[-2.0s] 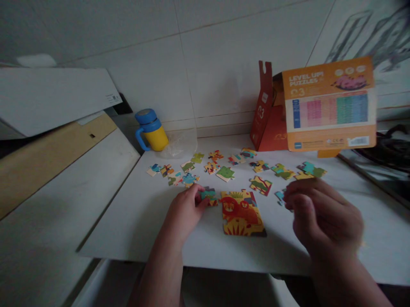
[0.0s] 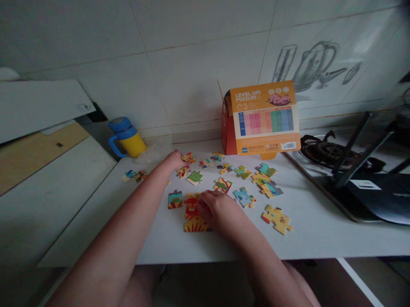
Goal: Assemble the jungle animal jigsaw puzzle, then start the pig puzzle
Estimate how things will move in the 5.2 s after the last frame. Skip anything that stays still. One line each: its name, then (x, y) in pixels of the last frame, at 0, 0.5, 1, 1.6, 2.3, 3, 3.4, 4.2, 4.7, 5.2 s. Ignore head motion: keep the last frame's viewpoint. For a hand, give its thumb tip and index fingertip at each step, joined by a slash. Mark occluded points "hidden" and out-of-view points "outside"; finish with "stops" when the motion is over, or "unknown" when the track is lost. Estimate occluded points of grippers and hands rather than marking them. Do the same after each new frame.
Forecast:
assembled lion puzzle section: (199, 212) (199, 211) (208, 194) (208, 191) stops
tiger head puzzle piece: (188, 158) (182, 192) (172, 191) (187, 205) stops
tiger body puzzle piece: (141, 176) (141, 176) (141, 176) (141, 176) (141, 176) (141, 176) (141, 176) (138, 175) (135, 176) (171, 215)
left hand: (190, 164)/(185, 163) (182, 191)/(177, 193) (170, 193)/(170, 196) (160, 196)/(164, 191) (143, 189)/(143, 184) (139, 185)/(144, 183) (137, 182)/(141, 176) (137, 183)/(139, 174) (139, 181)/(133, 179) (172, 214)/(172, 208)
right hand: (201, 205)/(201, 208) (191, 245)/(184, 221) (204, 206)/(196, 199) (197, 207)/(193, 205) (197, 211)/(194, 210) (197, 209)/(196, 210) (199, 208)/(199, 209) (200, 209)/(201, 210) (197, 210)/(197, 213) (197, 210)/(202, 217)

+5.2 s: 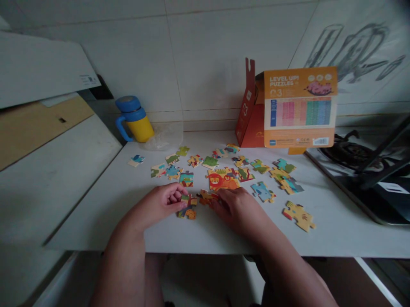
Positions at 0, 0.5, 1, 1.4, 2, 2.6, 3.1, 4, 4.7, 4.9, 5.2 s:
tiger head puzzle piece: (207, 198) (213, 212) (209, 211) (206, 212) (209, 212) (208, 212) (211, 213) (189, 190) stops
tiger body puzzle piece: (188, 206) (187, 211) (189, 212) (189, 211) (189, 212) (189, 212) (194, 215) (177, 193) stops
green and teal puzzle piece: (183, 151) (183, 151) (183, 151) (183, 151) (183, 151) (183, 151) (183, 151) (183, 151) (183, 152) (190, 150) (200, 170)
left hand: (188, 204)/(187, 198) (190, 225)/(188, 206) (191, 225)/(189, 210) (191, 225)/(190, 210) (193, 224)/(190, 210) (196, 227)/(196, 218) (203, 228)/(207, 211) (184, 198)/(188, 191) (183, 199)/(185, 194) stops
right hand: (216, 202)/(222, 209) (219, 203)/(226, 215) (215, 199)/(221, 212) (213, 199)/(219, 211) (216, 199)/(223, 210) (214, 200)/(221, 212) (217, 196)/(217, 181) (215, 192)/(214, 182) (183, 155)/(191, 149) (191, 152)/(194, 149) (209, 172)/(210, 175)

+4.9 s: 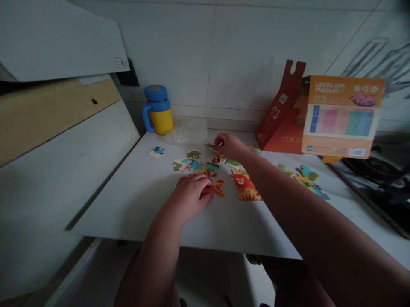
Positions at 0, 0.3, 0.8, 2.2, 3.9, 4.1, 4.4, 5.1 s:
green and teal puzzle piece: (213, 146) (233, 166) (257, 185) (251, 184) (256, 182) stops
green treetop corner puzzle piece: (181, 165) (181, 165) (181, 165) (181, 165) hidden hidden hidden (198, 159)
left hand: (210, 194)/(212, 190) (210, 194)/(213, 188) (208, 192)/(213, 188) (203, 190)/(200, 179) unknown
right hand: (214, 148)/(216, 145) (243, 169)/(242, 173) (265, 191)/(264, 195) (258, 195)/(250, 194) (235, 213)/(227, 205) (224, 216)/(217, 202) (222, 218)/(216, 202) (226, 214)/(219, 200)

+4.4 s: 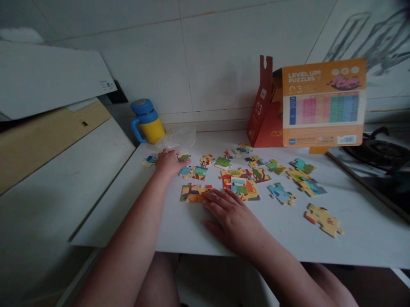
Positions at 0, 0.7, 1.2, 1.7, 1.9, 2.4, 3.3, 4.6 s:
tiger head puzzle piece: (204, 194) (204, 194) (204, 194) (204, 195) (204, 196) (205, 200) (205, 201) (203, 206)
tiger body puzzle piece: (188, 193) (188, 193) (189, 195) (189, 196) (189, 196) (191, 203) (191, 205) (186, 207)
green treetop corner puzzle piece: hidden (185, 165) (189, 180) (189, 178) (190, 179) (187, 185) (187, 189) (187, 192)
foliage and sky puzzle piece: (184, 158) hidden hidden hidden hidden hidden hidden (171, 171)
left hand: (189, 161)/(179, 155) (193, 165)/(191, 159) (194, 183)/(193, 177) (195, 179)/(190, 176) (196, 180)/(190, 177) (193, 186)/(187, 182) (194, 185)/(188, 178) (177, 175)/(168, 171)
right hand: (208, 222)/(203, 207) (213, 218)/(207, 205) (212, 220)/(202, 202) (212, 218)/(207, 215) (212, 217)/(206, 215) (212, 220)/(202, 213) (212, 220)/(203, 214) (209, 229)/(203, 225)

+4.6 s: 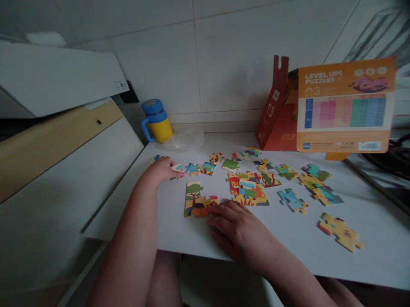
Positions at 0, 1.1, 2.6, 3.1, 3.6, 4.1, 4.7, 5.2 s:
green and teal puzzle piece: (247, 188) (247, 188) (247, 188) (247, 188) (241, 192) stops
foliage and sky puzzle piece: (177, 171) (208, 188) (210, 190) (210, 191) stops
left hand: (183, 175)/(174, 170) (212, 183)/(208, 178) (208, 191)/(205, 184) stops
right hand: (215, 232)/(209, 227) (215, 232)/(208, 227) (215, 233)/(209, 227) (236, 206)/(227, 198) (242, 200)/(241, 191) (236, 201)/(242, 192) (237, 200)/(242, 192) (241, 205)/(243, 199)

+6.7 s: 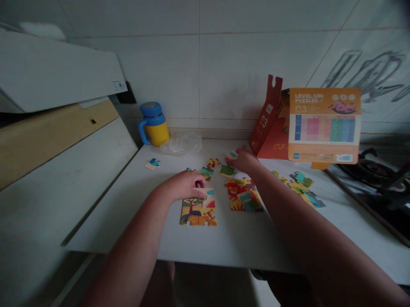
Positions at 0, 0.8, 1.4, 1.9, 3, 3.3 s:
red hill and sky puzzle piece: (232, 157) (218, 196) (217, 198) (217, 200) (218, 194) (215, 191)
left hand: (205, 199)/(203, 193) (203, 202)/(202, 194) (203, 202)/(202, 194) (202, 201)/(201, 194) (200, 191)/(197, 188) (198, 185)/(195, 185)
right hand: (229, 160)/(238, 153) (220, 193)/(220, 192) (217, 194)/(216, 192) (217, 194)/(217, 191) (218, 203)/(219, 190) (215, 198)/(215, 186)

